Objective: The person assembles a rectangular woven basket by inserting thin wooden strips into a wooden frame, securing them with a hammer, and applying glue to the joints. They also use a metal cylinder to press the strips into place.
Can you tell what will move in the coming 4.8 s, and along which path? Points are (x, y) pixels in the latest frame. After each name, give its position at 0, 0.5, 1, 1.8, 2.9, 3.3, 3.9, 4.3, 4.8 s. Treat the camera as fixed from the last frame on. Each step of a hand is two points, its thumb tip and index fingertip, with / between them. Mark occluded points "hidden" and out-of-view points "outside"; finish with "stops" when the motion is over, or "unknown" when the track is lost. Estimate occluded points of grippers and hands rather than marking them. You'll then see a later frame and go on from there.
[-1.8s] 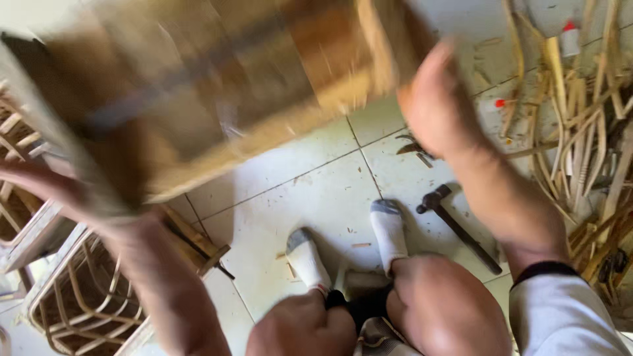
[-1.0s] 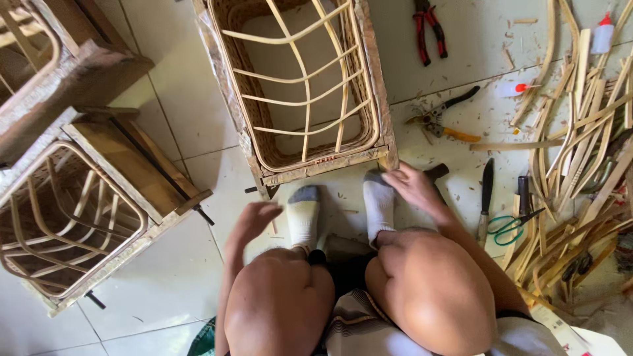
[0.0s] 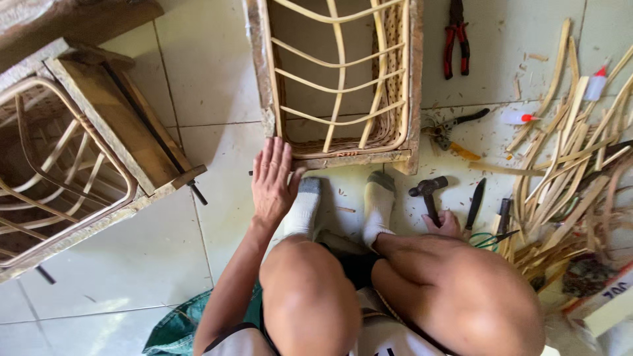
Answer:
wooden mold frame with woven basket: (339, 57) (339, 57) (339, 57) (339, 57) (339, 57) (339, 57) (324, 56) (325, 58) (333, 56)
dark-handled hammer: (432, 208) (456, 187) (316, 142) (454, 110) (401, 179) (438, 147) (435, 206) (422, 195) (418, 203)
left hand: (302, 168)/(288, 144) (296, 177)/(297, 150) (292, 183)/(298, 154) (302, 180)/(330, 154) (292, 178)/(290, 150) (306, 172)/(299, 151) (263, 136)/(254, 126) (267, 124)/(256, 113) (309, 176)/(299, 153)
right hand: (407, 299)/(387, 274) (436, 208)/(433, 191) (326, 157)/(323, 136) (448, 124)/(445, 116) (395, 193)/(396, 172) (424, 161)/(427, 147) (427, 213)/(431, 206) (410, 210)/(414, 205) (489, 140)/(523, 137)

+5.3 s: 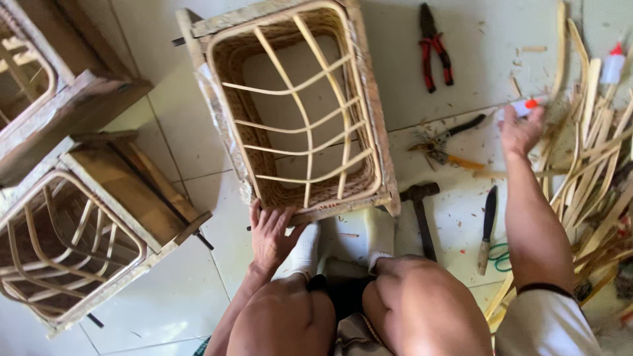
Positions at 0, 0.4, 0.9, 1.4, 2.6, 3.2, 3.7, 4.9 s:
small glue bottle with red nozzle: (518, 109) (438, 51) (304, 31) (299, 30) (281, 23) (304, 19) (324, 15) (347, 9)
left hand: (305, 221)/(294, 206) (230, 127)/(213, 112) (233, 70)/(217, 54) (244, 100)/(225, 82) (246, 112)/(223, 92) (242, 112)/(221, 91) (238, 112)/(219, 95) (236, 115)/(216, 96)
right hand: (509, 88)/(531, 82) (429, 70)/(440, 48) (316, 50)/(311, 15) (314, 47)/(304, 12) (298, 18)/(290, 7) (326, 20)/(313, 4) (343, 10)/outside (361, 8)/outside

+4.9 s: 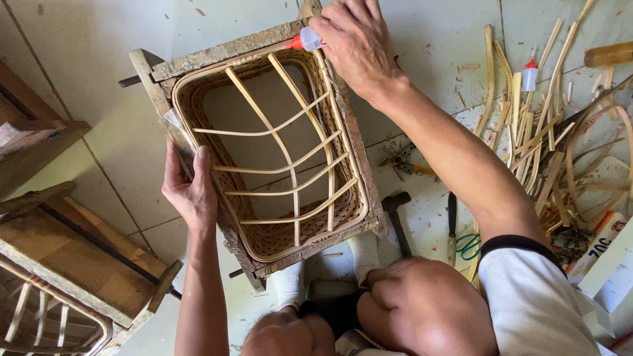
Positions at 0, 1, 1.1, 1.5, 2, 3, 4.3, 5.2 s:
wooden mold frame with woven basket: (267, 150) (264, 146) (262, 142) (262, 142) (279, 138) (288, 140) (288, 142) (274, 146)
dark-handled hammer: (398, 225) (398, 225) (398, 225) (398, 225) (424, 206) (237, 158) (242, 186) (315, 237)
small glue bottle with red nozzle: (312, 39) (324, 86) (296, 140) (172, 219) (204, 211) (212, 211) (235, 263) (232, 276)
left hand: (201, 152)/(174, 134) (219, 158)/(188, 138) (249, 171)/(228, 144) (200, 202)/(196, 196) (232, 198)/(214, 189) (241, 196)/(223, 182) (260, 246)/(252, 257) (260, 269)/(252, 274)
right hand: (323, 36)/(318, 25) (315, 113)/(324, 84) (291, 162)/(296, 134) (384, 192)/(390, 181) (415, 205)/(420, 203) (239, 166)/(236, 147) (241, 205)/(217, 182) (312, 266)/(299, 244)

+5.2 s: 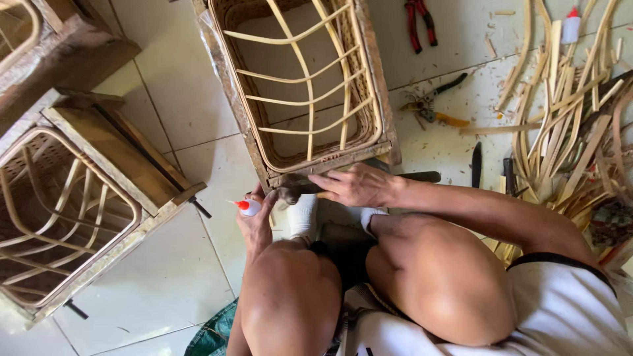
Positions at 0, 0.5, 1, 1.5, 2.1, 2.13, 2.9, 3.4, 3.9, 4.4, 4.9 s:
wooden mold frame with woven basket: (297, 77) (293, 70) (293, 70) (293, 70) (303, 89) (302, 88) (301, 92) (298, 92) (295, 94) (292, 93) (286, 90)
dark-handled hammer: (331, 182) (444, 186) (419, 188) stops
small glue bottle with red nozzle: (249, 207) (204, 218) (223, 149) (304, 86) outside outside outside outside outside outside (377, 33)
left hand: (276, 204)/(268, 209) (271, 233)/(270, 231) (246, 137)/(235, 110) (329, 93)/(300, 28) (235, 42)/(198, 26) (235, 39)/(197, 23) (233, 41)/(193, 22) (229, 42)/(191, 23) (228, 43)/(190, 23) (225, 45)/(187, 25) (219, 48)/(184, 28)
right hand: (325, 199)/(314, 174) (419, 213)/(422, 189) (394, 234)/(379, 205) (314, 110)/(308, 76) (304, 8)/outside (305, 8)/outside outside outside outside outside (374, 43)/(374, 41)

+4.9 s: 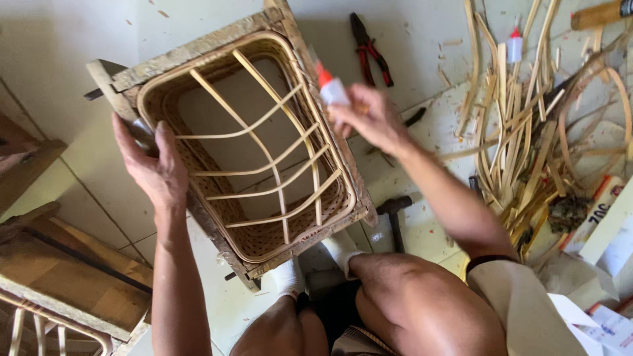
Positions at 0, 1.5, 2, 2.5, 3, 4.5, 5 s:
wooden mold frame with woven basket: (245, 143) (240, 144) (245, 144) (242, 140) (241, 139) (232, 139) (231, 140)
small glue bottle with red nozzle: (333, 93) (325, 100) (322, 92) (333, 128) (343, 148) (363, 199) (367, 207)
left hand: (161, 127)/(114, 114) (201, 204)/(173, 191) (206, 206)/(185, 191) (206, 203)/(185, 189) (205, 201)/(183, 187) (196, 193)/(174, 179) (195, 192)/(173, 178)
right hand: (332, 107)/(331, 98) (321, 99)/(321, 108) (318, 89)/(326, 106) (331, 130)/(332, 135) (338, 146)/(335, 144) (360, 200)/(356, 198) (363, 208)/(360, 207)

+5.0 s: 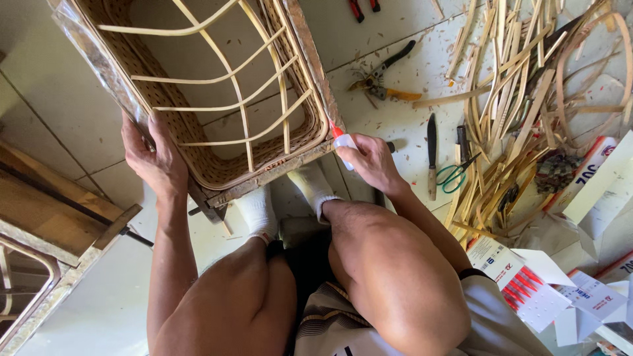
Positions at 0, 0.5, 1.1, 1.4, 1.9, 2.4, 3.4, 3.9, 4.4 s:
wooden mold frame with woven basket: (198, 67) (198, 67) (213, 72) (214, 73) (218, 75) (230, 80) (244, 82) stops
small glue bottle with red nozzle: (345, 148) (343, 152) (347, 149) (345, 141) (349, 144) (331, 149) (308, 159) (290, 170) (286, 173)
left hand: (153, 115)/(129, 99) (152, 114)/(126, 98) (214, 191)/(181, 170) (218, 192)/(184, 169) (219, 192)/(185, 170) (226, 190)/(188, 169) (236, 190)/(193, 166) (234, 188)/(196, 164) (236, 188)/(198, 165)
right hand: (341, 148)/(339, 149) (340, 153)/(344, 159) (345, 160)/(346, 135) (346, 151)/(343, 129) (350, 153)/(347, 134) (336, 156)/(330, 138) (314, 164)/(306, 149) (291, 175)/(290, 160) (289, 178)/(284, 160)

